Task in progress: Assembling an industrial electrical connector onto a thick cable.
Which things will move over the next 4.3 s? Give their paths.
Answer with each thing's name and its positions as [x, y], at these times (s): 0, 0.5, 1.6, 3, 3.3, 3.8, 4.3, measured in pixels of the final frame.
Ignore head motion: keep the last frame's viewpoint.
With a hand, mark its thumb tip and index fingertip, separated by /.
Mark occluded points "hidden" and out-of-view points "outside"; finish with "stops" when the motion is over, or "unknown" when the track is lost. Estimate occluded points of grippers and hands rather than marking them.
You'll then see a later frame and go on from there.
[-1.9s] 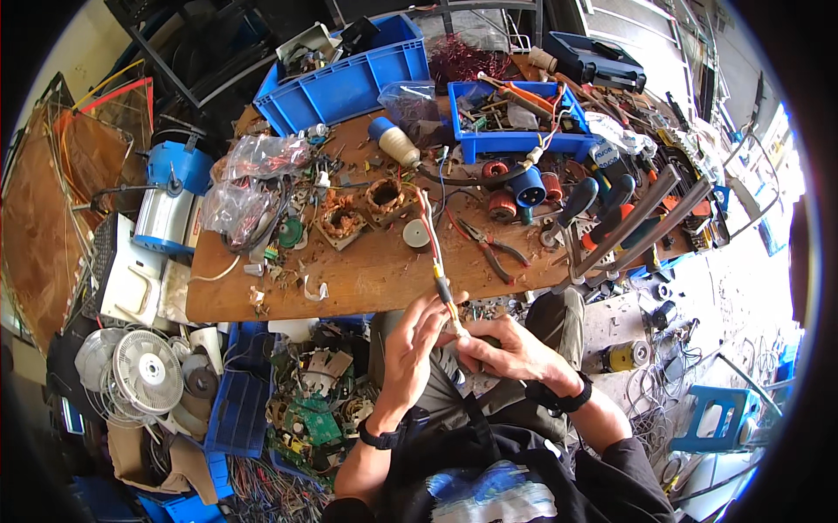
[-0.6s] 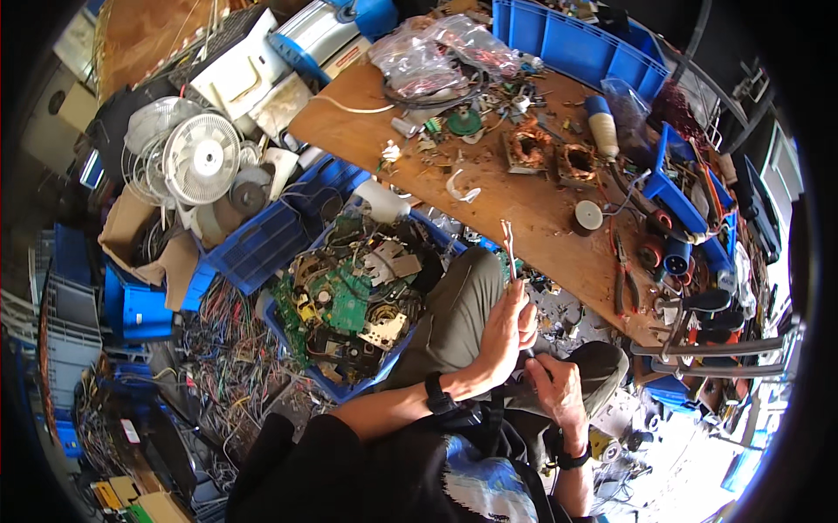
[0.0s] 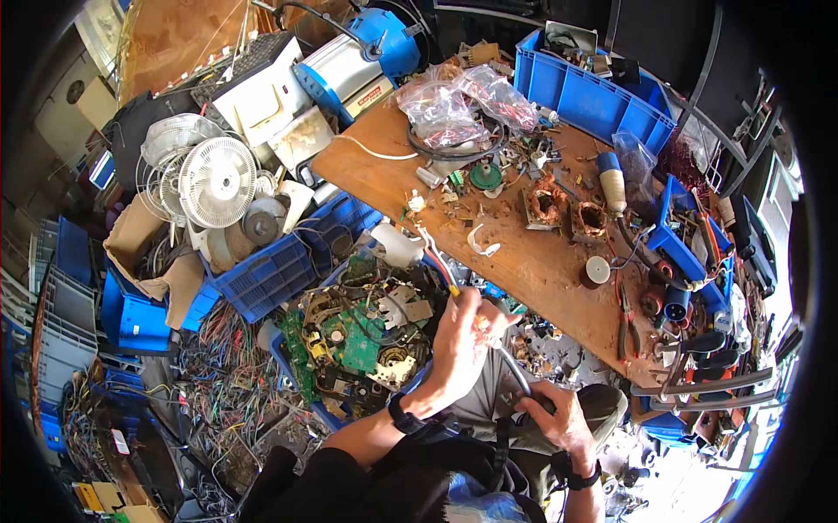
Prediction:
short grey cable with stripped wire ends: [504, 354] [487, 339] [443, 130] stops
blue and cream industrial plug with cable: [611, 183] [611, 183] [611, 183] [621, 177] [613, 175] [567, 236] [582, 371]
green-handled screwdriver: hidden hidden [582, 441] [595, 461] [612, 429] [655, 310] [628, 310]
white cable gland sleeve: hidden hidden hidden [735, 229] [649, 34] [691, 33] [772, 316]
small cable gland nut: hidden hidden hidden [681, 205] [592, 33] [537, 41] [567, 280]
left hand: [466, 293]/[480, 305] [485, 353]/[500, 342] [433, 132]/[432, 135] [665, 218]/[667, 207] [610, 73]/[597, 54] [551, 144]/[557, 109] [562, 354]/[571, 350]
right hand: [521, 405]/[523, 391] [525, 405]/[534, 390] [572, 431]/[570, 421] [592, 450]/[591, 438] [607, 422]/[618, 411] [651, 303]/[664, 298] [624, 313]/[628, 296]

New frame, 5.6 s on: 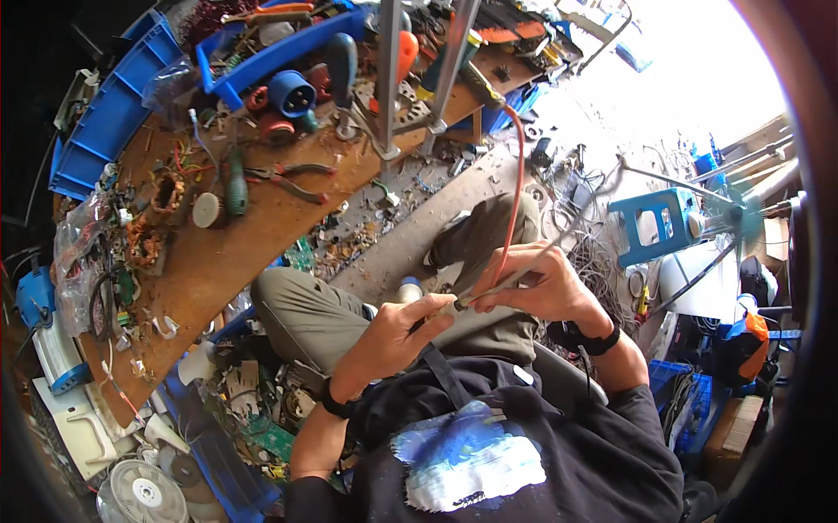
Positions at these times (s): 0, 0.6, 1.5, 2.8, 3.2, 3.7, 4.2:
blue and cream industrial plug with cable: [410, 292] [436, 269] [421, 279] [413, 249] [401, 255] [409, 255] [433, 238]
white cable gland sleeve: [466, 299] [475, 270] hidden hidden hidden hidden [505, 248]
left hand: [450, 322]/[450, 300] [465, 290]/[456, 280] [479, 311]/[473, 307] [489, 351]/[462, 336] [458, 328]/[436, 325] [412, 270]/[397, 260] [452, 275]/[421, 281]
right hand: [481, 303]/[475, 290] [499, 259]/[486, 258] [498, 313]/[490, 292] [550, 322]/[544, 302] [563, 293]/[562, 275] [493, 231]/[493, 216] [499, 259]/[494, 247]

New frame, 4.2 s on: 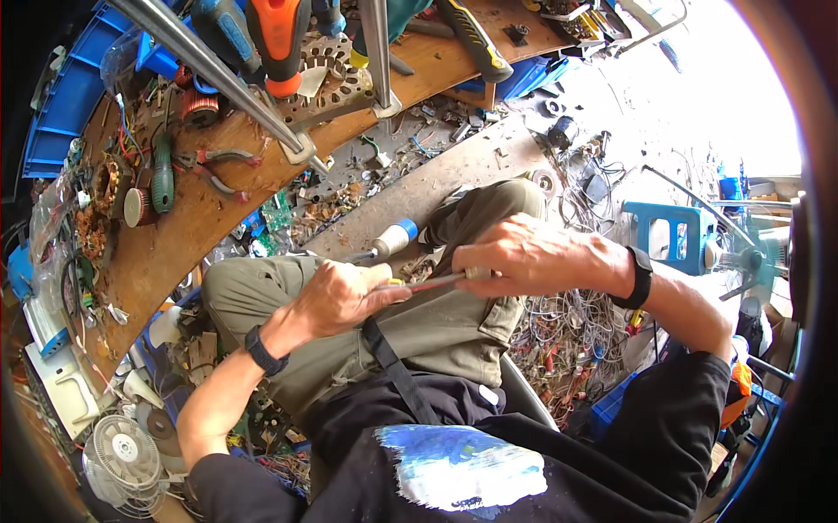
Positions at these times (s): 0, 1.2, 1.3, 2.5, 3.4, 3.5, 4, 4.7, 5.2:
blue and cream industrial plug with cable: [394, 238] [391, 238] [391, 239] [364, 269] [345, 248] [351, 249] [382, 248] [399, 244] [413, 255]
white cable gland sleeve: [477, 273] [420, 238] [421, 237] hidden [485, 303] [485, 301] [465, 264] [439, 218] [429, 208]
left hand: [405, 294]/[371, 291] [395, 266]/[379, 273] [395, 268]/[377, 275] [417, 341]/[369, 336] [412, 351]/[357, 343] [415, 348]/[360, 341] [399, 295]/[384, 304] [386, 255]/[378, 288] [386, 237]/[384, 277]
right hand: [465, 288]/[464, 268] [419, 271]/[404, 242] [410, 272]/[403, 241] [473, 333]/[479, 320] [504, 325]/[483, 304] [501, 331]/[491, 309] [487, 281]/[466, 247] [440, 201]/[433, 198] [449, 188]/[417, 182]

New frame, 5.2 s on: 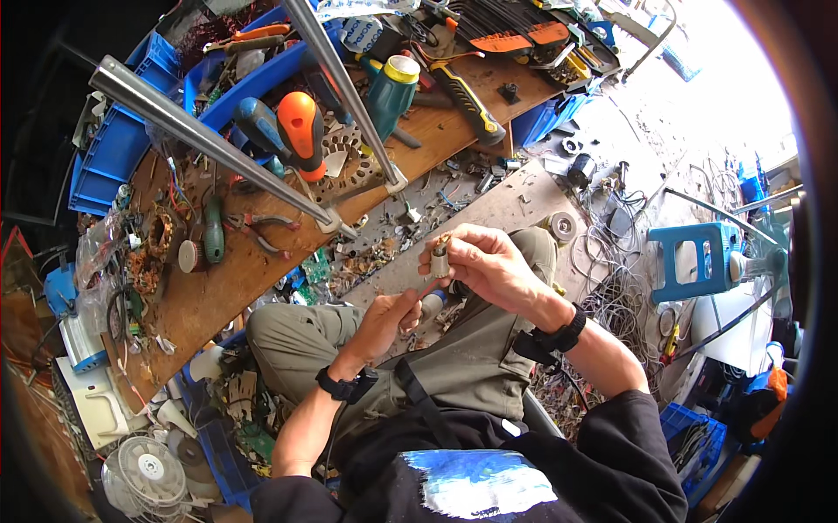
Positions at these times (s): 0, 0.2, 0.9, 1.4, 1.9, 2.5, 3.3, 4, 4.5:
blue and cream industrial plug with cable: [431, 303] [432, 304] [419, 301] [410, 308] [396, 311] [375, 313] [353, 304] [438, 300] [429, 312]
white cable gland sleeve: [440, 263] [442, 268] [437, 280] [472, 287] [484, 323] [496, 341] [560, 211] [619, 246] [577, 402]
left hand: [409, 288]/[409, 324] [412, 290]/[411, 325] [410, 301]/[407, 330] [434, 316]/[423, 332] [429, 338]/[422, 341] [413, 366]/[417, 365] [365, 312]/[356, 325] [371, 293]/[356, 313] [404, 272]/[395, 281]
right hand: [455, 244]/[430, 241] [453, 248]/[436, 250] [466, 266]/[434, 230] [489, 295]/[484, 289] [476, 330]/[489, 312] [480, 363]/[498, 348] [572, 192]/[543, 204] [632, 252]/[617, 241] [586, 398]/[583, 394]

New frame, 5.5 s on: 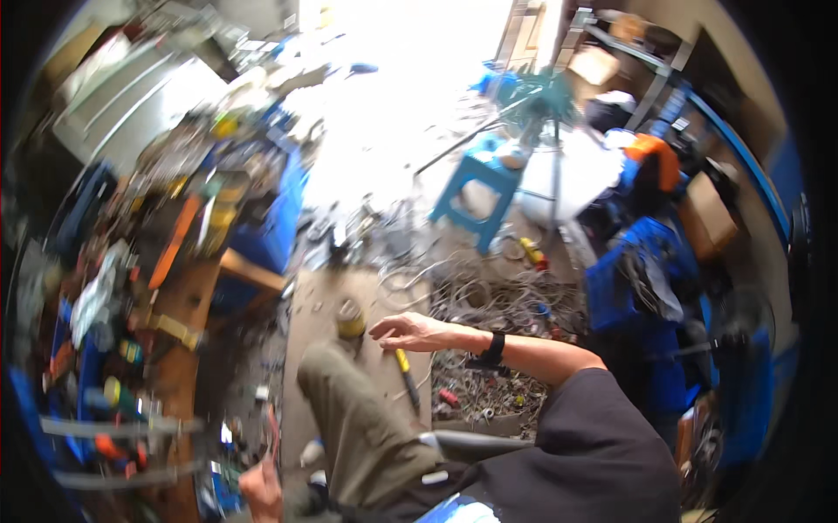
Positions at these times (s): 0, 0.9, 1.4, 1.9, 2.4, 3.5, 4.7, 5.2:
blue and cream industrial plug with cable: [312, 452] [257, 470] [258, 489] outside outside hidden hidden hidden
small cable gland nut: hidden hidden [276, 477] [279, 511] [269, 517] [264, 467] [432, 338] [311, 253]
left hand: [265, 455]/[270, 472] [264, 484]/[266, 473] [249, 494]/[264, 476] outside outside unknown
right hand: [383, 343]/[373, 331] [263, 399]/[262, 412] [270, 360]/[271, 389] [281, 453]/[285, 439] [282, 521]/[269, 510] [269, 487]/[263, 476] [435, 333]/[428, 327] [315, 240]/[314, 243]

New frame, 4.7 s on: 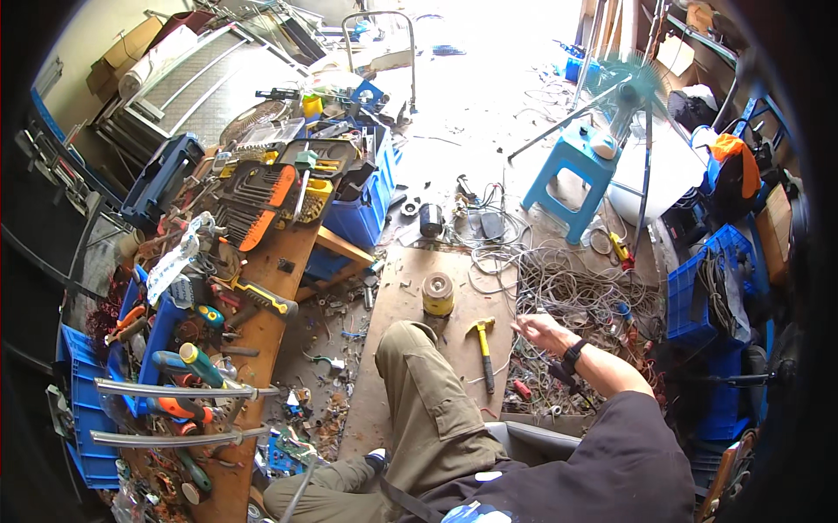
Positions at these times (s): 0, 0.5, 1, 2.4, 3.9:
blue and cream industrial plug with cable: hidden hidden hidden [303, 510] [250, 494]
small cable gland nut: [517, 326] [405, 229] hidden hidden hidden
left hand: outside [240, 522]/[217, 520] [254, 517]/[237, 506] [317, 516]/[284, 500] outside/[255, 503]
right hand: [522, 321]/[514, 314] [410, 216]/[409, 219] [407, 251]/[404, 256] [337, 519]/[297, 490] outside/[245, 483]

